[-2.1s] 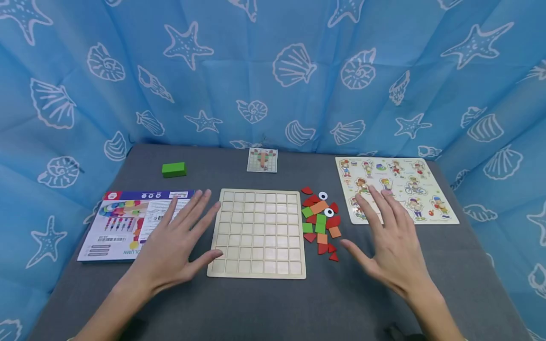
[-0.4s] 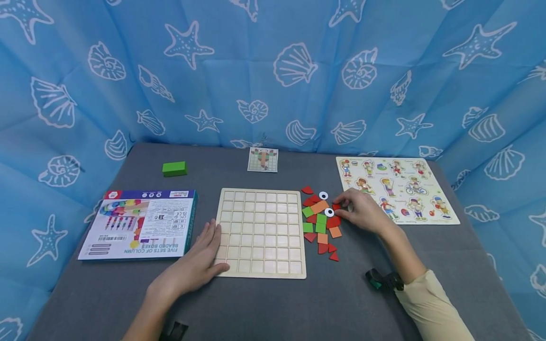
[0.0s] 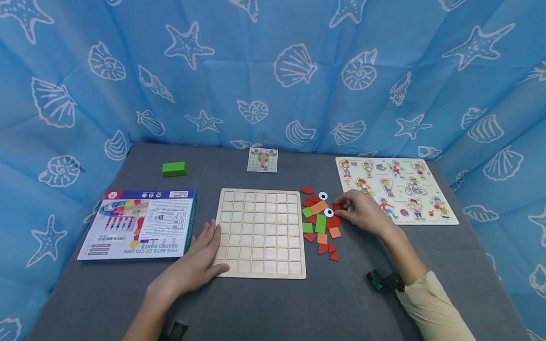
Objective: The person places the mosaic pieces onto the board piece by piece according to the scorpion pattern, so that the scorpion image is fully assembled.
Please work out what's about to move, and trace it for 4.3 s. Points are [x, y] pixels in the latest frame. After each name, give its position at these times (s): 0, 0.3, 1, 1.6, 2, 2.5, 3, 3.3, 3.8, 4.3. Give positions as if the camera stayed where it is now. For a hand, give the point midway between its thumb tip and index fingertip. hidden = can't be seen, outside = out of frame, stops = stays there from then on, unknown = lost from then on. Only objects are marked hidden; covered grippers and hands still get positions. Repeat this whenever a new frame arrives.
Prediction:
red quarter-circle tile: [337, 207] [338, 207] [311, 209] [292, 207] stops
green square tile: [307, 212] [307, 212] [307, 212] [307, 212] [307, 212] [307, 212] [308, 211] [307, 211] [307, 210] [292, 205]
right hand: [340, 209] [340, 209] [316, 209] [298, 207] [297, 207] [311, 210] [313, 213] [313, 212] [312, 211] [298, 206]

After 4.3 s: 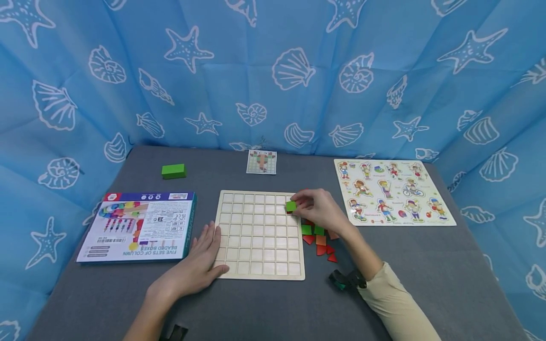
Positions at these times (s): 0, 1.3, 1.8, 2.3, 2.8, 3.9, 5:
red quarter-circle tile: hidden hidden [305, 202] [306, 201] [304, 196] [281, 200] [281, 200]
right hand: [297, 208] [303, 201] [313, 201] [311, 203] [309, 198] [285, 200] [305, 191]

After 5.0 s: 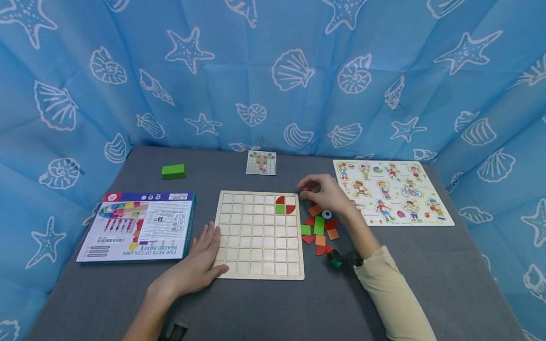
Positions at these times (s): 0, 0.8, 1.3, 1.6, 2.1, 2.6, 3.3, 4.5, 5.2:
round white eye tile: hidden [321, 196] [318, 195] [305, 196] [280, 198] [270, 198] stops
right hand: [305, 192] [325, 198] [324, 193] [312, 196] [286, 197] [274, 199] [275, 200] [311, 192] [306, 193]

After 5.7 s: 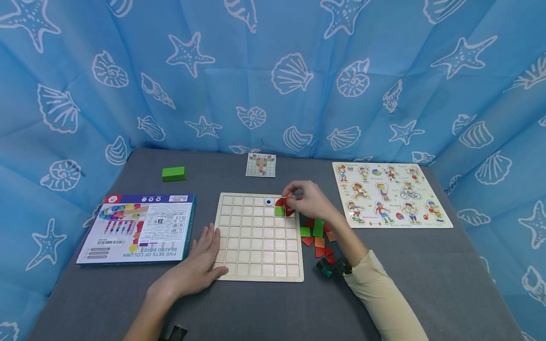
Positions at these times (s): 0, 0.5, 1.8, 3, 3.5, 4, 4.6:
red quarter-circle tile: [288, 199] [276, 204] [269, 212] stops
orange square tile: [321, 209] [321, 209] [321, 209] [321, 209] [321, 209] [306, 206] [269, 212]
right hand: [290, 199] [277, 203] [278, 208] [326, 209] [328, 207] [314, 208] [275, 214]

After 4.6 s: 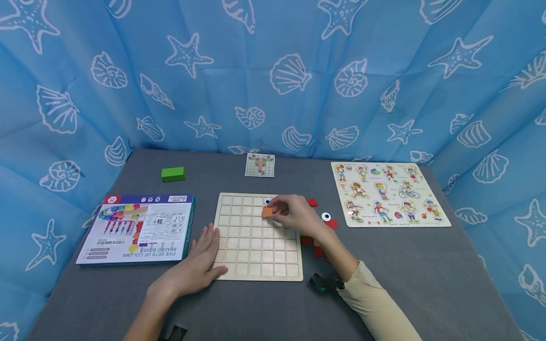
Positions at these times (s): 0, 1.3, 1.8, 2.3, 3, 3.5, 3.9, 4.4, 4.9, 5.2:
red quarter-circle tile: [312, 203] [312, 203] [312, 202] [312, 201] [306, 200] [281, 205] [258, 208] [248, 209] stops
right hand: [274, 213] [271, 210] [303, 202] [318, 202] [308, 200] [286, 207] [263, 211] [251, 211] [251, 212] [256, 211]

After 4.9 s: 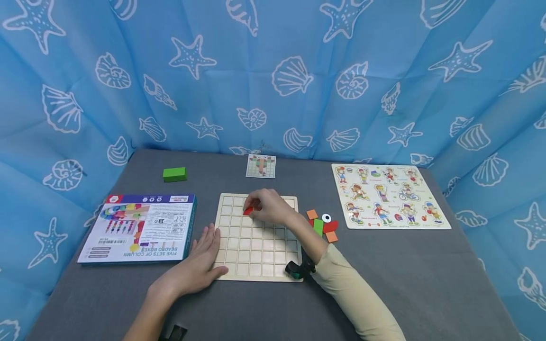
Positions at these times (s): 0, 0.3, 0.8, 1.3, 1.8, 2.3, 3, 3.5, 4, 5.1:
green square tile: [318, 224] [318, 224] [318, 224] [318, 224] [318, 224] [319, 223] [296, 215] [258, 212] [241, 210] [237, 211]
right hand: [252, 213] [257, 212] [281, 212] [309, 215] [321, 223] [323, 224] [303, 214] [266, 214] [248, 211] [253, 213]

